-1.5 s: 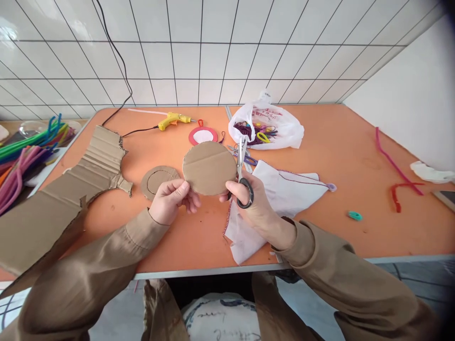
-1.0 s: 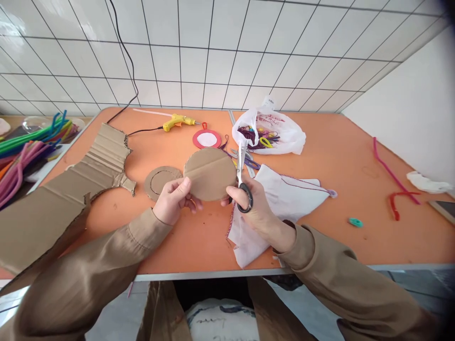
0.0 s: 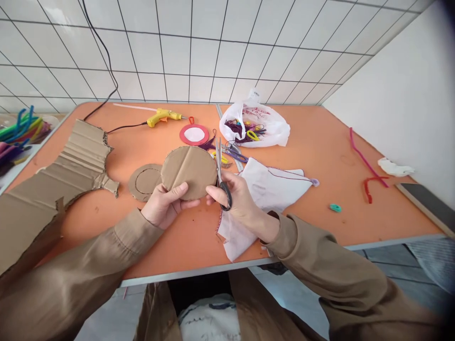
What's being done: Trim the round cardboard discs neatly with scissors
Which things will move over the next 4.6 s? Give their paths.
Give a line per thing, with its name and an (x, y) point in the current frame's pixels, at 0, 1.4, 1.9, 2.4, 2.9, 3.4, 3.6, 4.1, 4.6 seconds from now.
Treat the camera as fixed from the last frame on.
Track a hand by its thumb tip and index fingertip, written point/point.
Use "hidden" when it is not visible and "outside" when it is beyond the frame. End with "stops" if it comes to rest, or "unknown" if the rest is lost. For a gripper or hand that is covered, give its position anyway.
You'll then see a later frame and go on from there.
plain round cardboard disc: (189, 172) (188, 181) (183, 183) (188, 183) (190, 188) (196, 176) (193, 177) (192, 173) (195, 172)
black-handled scissors: (220, 179) (222, 177) (220, 180) (230, 172) (221, 178) (228, 173) (223, 179) (222, 178) (227, 176)
left hand: (192, 183)/(193, 174) (182, 181)/(187, 173) (176, 173)/(182, 169) (187, 185)/(192, 181) (192, 188)/(191, 183) (195, 189)/(189, 194) (189, 182)/(180, 191) (198, 193)/(189, 194) (193, 186)/(187, 192)
right hand: (201, 188)/(212, 188) (208, 190)/(217, 191) (202, 192)/(208, 188) (211, 183)/(213, 179) (211, 189)/(223, 192) (214, 182)/(226, 186) (209, 187)/(215, 190) (208, 187)/(214, 189) (215, 187)/(218, 190)

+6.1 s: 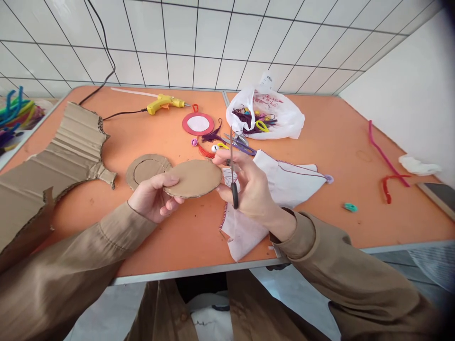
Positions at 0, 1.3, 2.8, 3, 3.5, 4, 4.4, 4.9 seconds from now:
plain round cardboard disc: (193, 178) (183, 170) (186, 171) (185, 172) stops
black-handled scissors: (232, 176) (227, 178) (221, 179) (221, 178) (222, 179) (222, 180) stops
left hand: (180, 179)/(184, 184) (180, 168)/(180, 160) (185, 170)/(185, 158) (184, 170)/(186, 159) (185, 171)/(185, 161) (183, 171)/(185, 162) stops
right hand: (215, 185)/(216, 158) (211, 194)/(210, 185) (207, 193)/(217, 178) (207, 194)/(216, 176) (206, 194)/(239, 195) (206, 195)/(243, 196) (206, 195)/(238, 198) (210, 201)/(209, 192)

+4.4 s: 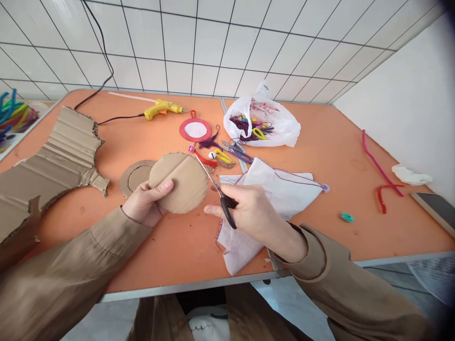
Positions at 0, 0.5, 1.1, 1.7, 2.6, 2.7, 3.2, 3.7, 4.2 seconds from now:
right hand: (202, 205)/(234, 209) (206, 213)/(205, 202) (201, 213)/(224, 210) (208, 205)/(219, 193) (206, 207)/(240, 210) (205, 207)/(240, 210) (202, 214)/(227, 211) (204, 210)/(228, 205) (207, 209)/(237, 208)

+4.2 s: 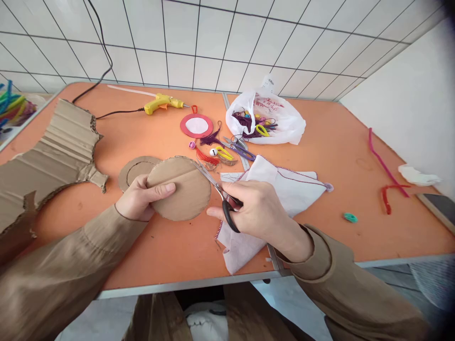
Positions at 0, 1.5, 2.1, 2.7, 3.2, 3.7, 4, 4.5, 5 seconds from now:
plain round cardboard disc: (179, 188) (180, 194) (180, 196) (179, 195) (181, 200) (179, 203) (179, 203) (180, 201) (185, 195)
left hand: (182, 182)/(182, 174) (183, 188)/(185, 180) (183, 188)/(185, 181) (180, 187)/(183, 179) (184, 195)/(186, 185) (183, 198)/(185, 187) (183, 198)/(184, 188) (181, 197)/(184, 185) (185, 187)/(188, 181)
right hand: (207, 207)/(238, 206) (207, 207)/(235, 208) (206, 210)/(243, 211) (206, 212)/(230, 209) (205, 215)/(222, 206) (208, 213)/(236, 212) (208, 213)/(242, 212) (206, 213)/(235, 212) (207, 207)/(225, 212)

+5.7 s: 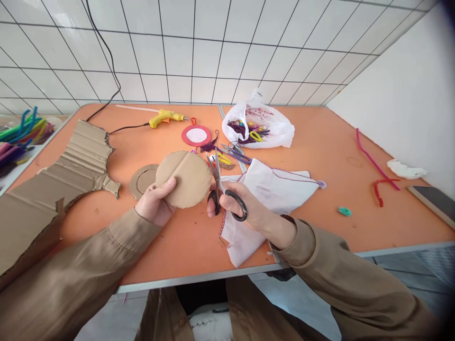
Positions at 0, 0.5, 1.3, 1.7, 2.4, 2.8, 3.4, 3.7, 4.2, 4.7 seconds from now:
plain round cardboard disc: (183, 179) (183, 176) (198, 197) (184, 188) (185, 184) (189, 191) (190, 195) stops
black-handled scissors: (221, 188) (220, 189) (231, 188) (236, 184) (228, 187) (225, 193) (225, 197) stops
left hand: (179, 176)/(183, 167) (180, 178)/(186, 170) (194, 193)/(199, 190) (179, 181)/(181, 182) (181, 187)/(184, 176) (184, 195)/(185, 181) (186, 197)/(192, 185) (186, 197)/(192, 186) (187, 196)/(192, 184) (187, 200)/(195, 189)
right hand: (220, 197)/(204, 198) (208, 208)/(206, 205) (214, 197)/(224, 198) (226, 203)/(215, 195) (216, 203)/(214, 171) (212, 210)/(212, 180) (215, 207)/(215, 190) (216, 208)/(220, 199) (213, 212)/(212, 190) (214, 213)/(215, 200)

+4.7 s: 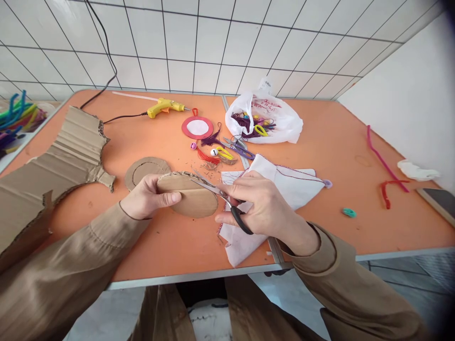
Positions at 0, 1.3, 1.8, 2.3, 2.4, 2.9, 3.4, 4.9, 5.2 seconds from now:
black-handled scissors: (225, 197) (227, 191) (234, 186) (224, 190) (224, 190) (223, 192) (224, 194) (235, 188) (228, 198)
left hand: (184, 196)/(193, 185) (184, 195)/(191, 183) (183, 189)/(187, 176) (190, 195)/(191, 184) (189, 195)/(191, 185) (186, 198)/(190, 189) (187, 196)/(189, 190) (189, 196)/(191, 188) (183, 189)/(187, 178)
right hand: (213, 211)/(214, 197) (212, 208)/(226, 204) (217, 202)/(226, 196) (216, 203)/(226, 196) (217, 204)/(222, 192) (216, 207)/(220, 193) (216, 203)/(241, 208) (216, 200)/(216, 183) (218, 218)/(222, 202)

